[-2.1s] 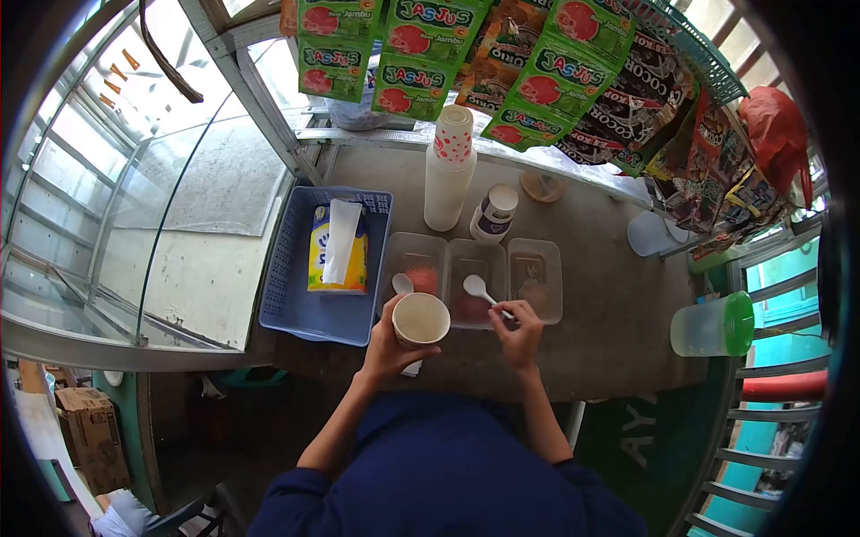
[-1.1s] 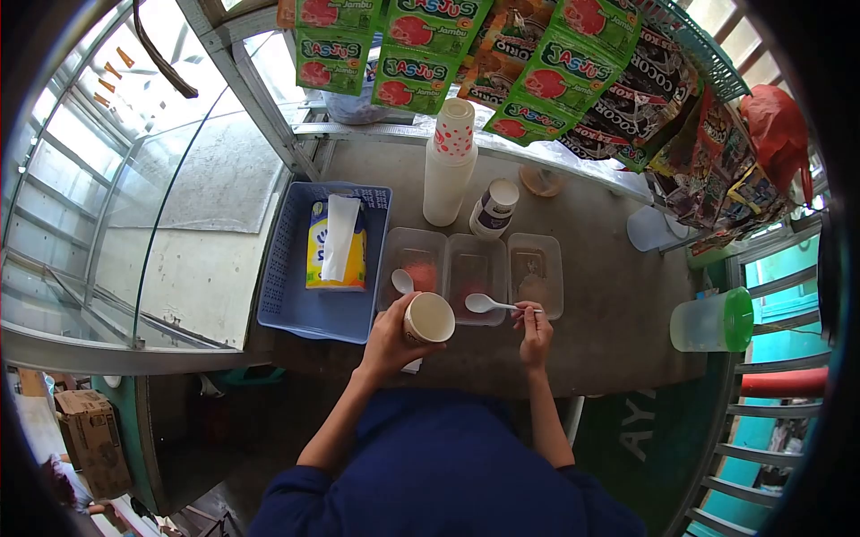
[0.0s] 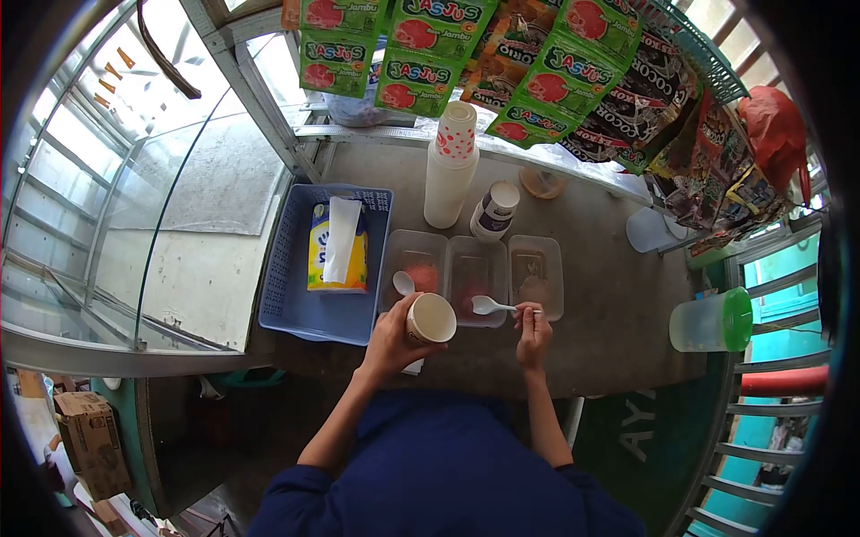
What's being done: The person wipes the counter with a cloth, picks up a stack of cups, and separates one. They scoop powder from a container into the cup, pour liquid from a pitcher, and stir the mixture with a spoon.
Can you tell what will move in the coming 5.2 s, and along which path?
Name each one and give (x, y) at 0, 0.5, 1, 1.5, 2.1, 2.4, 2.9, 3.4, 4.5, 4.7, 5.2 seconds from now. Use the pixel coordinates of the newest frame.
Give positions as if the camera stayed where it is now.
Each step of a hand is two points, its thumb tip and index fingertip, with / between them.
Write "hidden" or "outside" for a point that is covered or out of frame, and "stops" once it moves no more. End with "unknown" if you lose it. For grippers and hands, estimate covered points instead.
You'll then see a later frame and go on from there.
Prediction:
white plastic spoon: (496, 307) (498, 301) (463, 321) (509, 300) (504, 296) (470, 316) (501, 302) (501, 300) (496, 305) stops
right hand: (529, 306)/(517, 308) (546, 302)/(531, 303) (519, 319)/(499, 322) (543, 301)/(529, 301) (551, 299)/(535, 298) (525, 314)/(505, 319) (538, 299)/(525, 301) (547, 301)/(532, 300) (534, 303)/(520, 303) (532, 305)/(518, 305) (546, 303)/(529, 302)

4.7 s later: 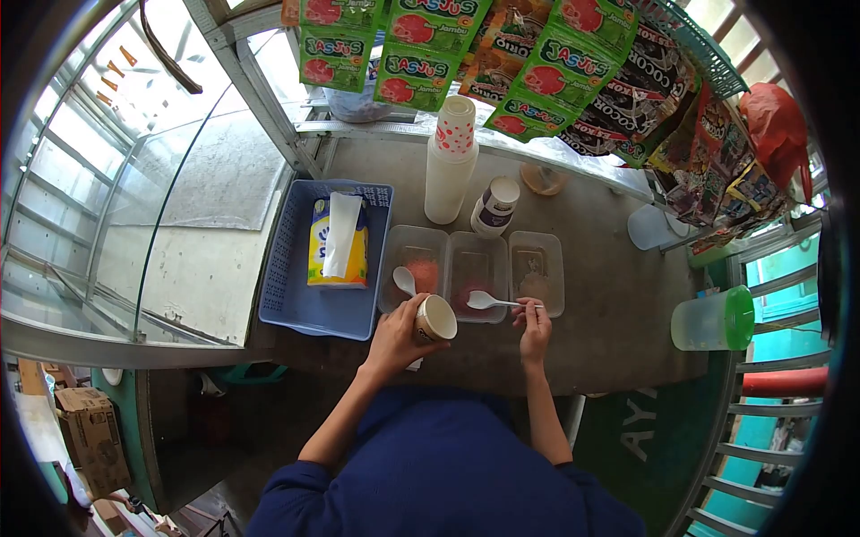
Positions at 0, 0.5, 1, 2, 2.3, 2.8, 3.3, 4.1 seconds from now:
white plastic spoon: (493, 302) (493, 297) (502, 295) (498, 297) (471, 314) (498, 301) (483, 303) (498, 301)
right hand: (533, 301)/(518, 301) (546, 299)/(529, 297) (547, 296)/(533, 294) (546, 299)/(530, 298) (519, 312)/(501, 313) (533, 300)/(520, 300) stops

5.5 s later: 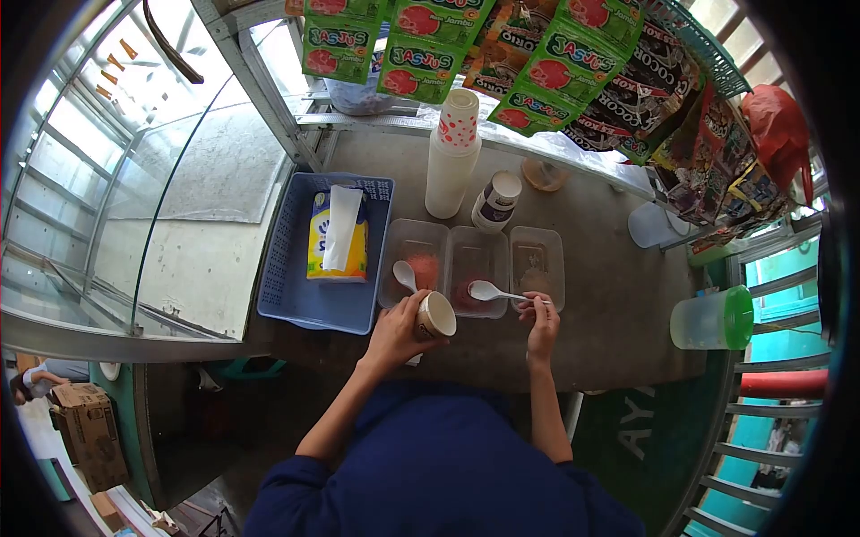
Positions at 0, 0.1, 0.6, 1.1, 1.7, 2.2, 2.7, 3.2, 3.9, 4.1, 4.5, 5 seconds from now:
white plastic spoon: (497, 293) (492, 293) (496, 293) (494, 296) (498, 292) (493, 296) (479, 297) (504, 295) (481, 305) (506, 297) (496, 299) (468, 313)
right hand: (539, 297)/(525, 294) (540, 297)/(525, 296) (539, 292)/(525, 291) (537, 296)/(524, 295) (537, 292)/(524, 290) (534, 296)/(521, 295) (529, 300)/(513, 300) (544, 297)/(530, 296) (530, 304)/(513, 305) (544, 298)/(530, 296) (535, 299)/(522, 298) (525, 305)/(508, 306)

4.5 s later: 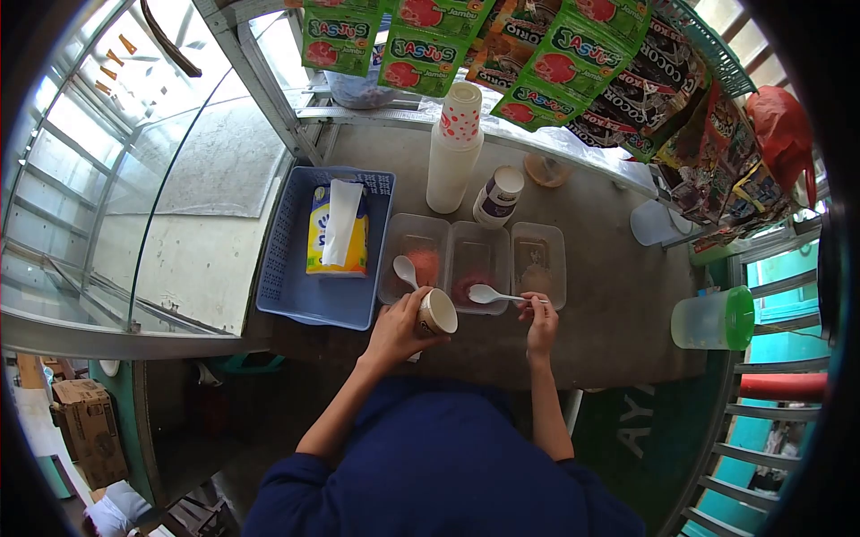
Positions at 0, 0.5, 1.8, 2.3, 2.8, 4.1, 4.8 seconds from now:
white plastic spoon: (497, 295) (469, 309) (491, 291) (461, 309) (448, 319) (459, 314) (451, 312)
left hand: (443, 341)/(428, 288) (445, 340)/(429, 288) (443, 341)/(428, 288) (442, 338)/(429, 288) (458, 334)/(423, 291) (446, 327)/(431, 287) (447, 317)/(411, 279)
right hand: (536, 296)/(523, 295) (527, 302)/(509, 303) (544, 295)/(528, 293) (506, 327)/(491, 323) (467, 341)/(459, 334) (480, 322)/(474, 320) (496, 324)/(485, 322)

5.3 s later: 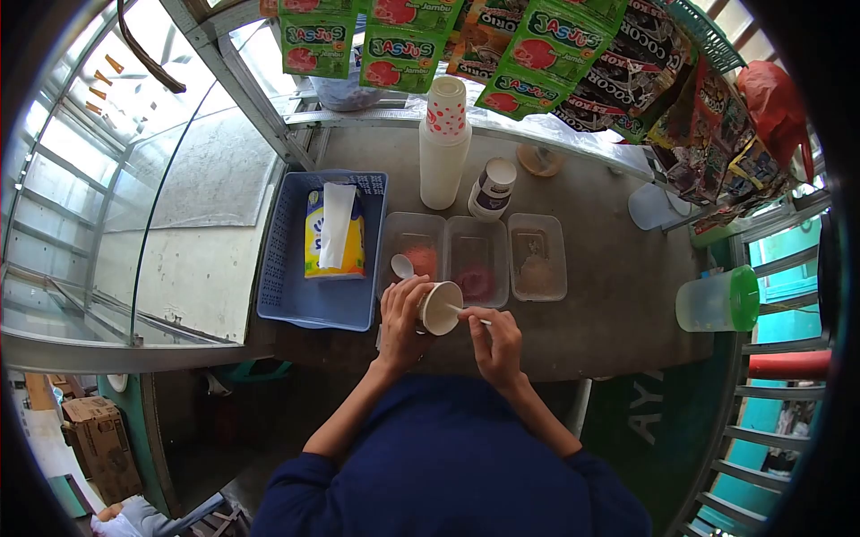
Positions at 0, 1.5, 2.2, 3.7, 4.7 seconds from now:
paper cup: (441, 307) (418, 298) (450, 323) (663, 333) (646, 310)
white plastic spoon: (457, 309) (502, 268) (459, 324) (671, 326) hidden
left hand: (441, 321)/(429, 284) (443, 310)/(398, 278) (457, 334)/(439, 299) (654, 355)/(658, 312) (713, 330)/(722, 301)
right hand: (470, 320)/(465, 317) (545, 296)/(531, 288) (472, 341)/(468, 340) (754, 295)/(753, 308) (745, 289)/(755, 303)

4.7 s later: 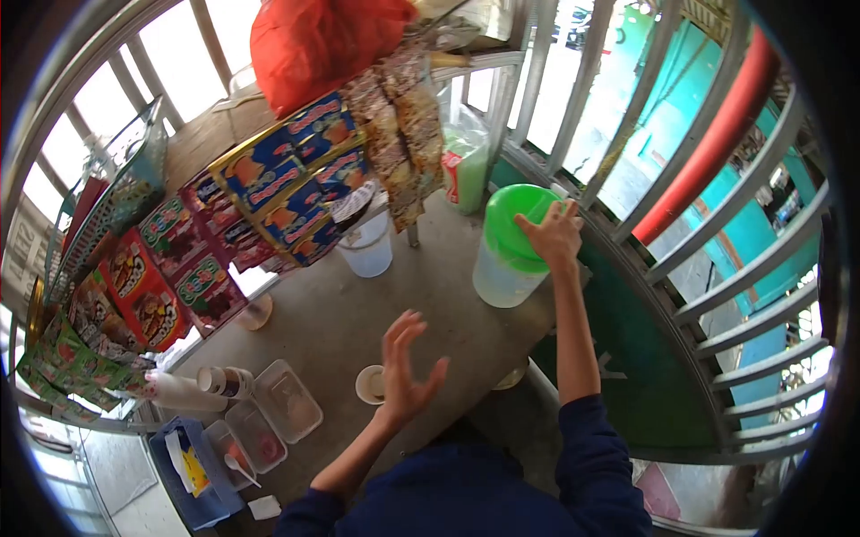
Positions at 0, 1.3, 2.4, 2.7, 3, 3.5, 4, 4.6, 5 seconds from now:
paper cup: (372, 385) (372, 385) (372, 385) (378, 386) (417, 374) (466, 350) (462, 355) (457, 362) (458, 362)
white plastic spoon: hidden (387, 370) (387, 370) (389, 372) (435, 363) (489, 345) (487, 349) (482, 357) (482, 357)
clear pitcher with green lid: (519, 244) (519, 244) (518, 244) (520, 243) (519, 245) (517, 252) (504, 276) (497, 286) hidden
left hand: (444, 357)/(418, 324) (508, 264)/(493, 238) (385, 384)/(347, 347) (409, 400)/(353, 366) (439, 386)/(394, 345) (483, 370)/(452, 309) (478, 375)/(443, 315) (474, 381)/(439, 324) (475, 381)/(441, 325)
right hand: (517, 218)/(559, 205) (516, 222)/(555, 201) (548, 208)/(559, 201) (551, 213)/(544, 211) (550, 221)/(542, 209) (546, 245)/(541, 215) (533, 274)/(533, 230) (523, 285)/(525, 239) unknown

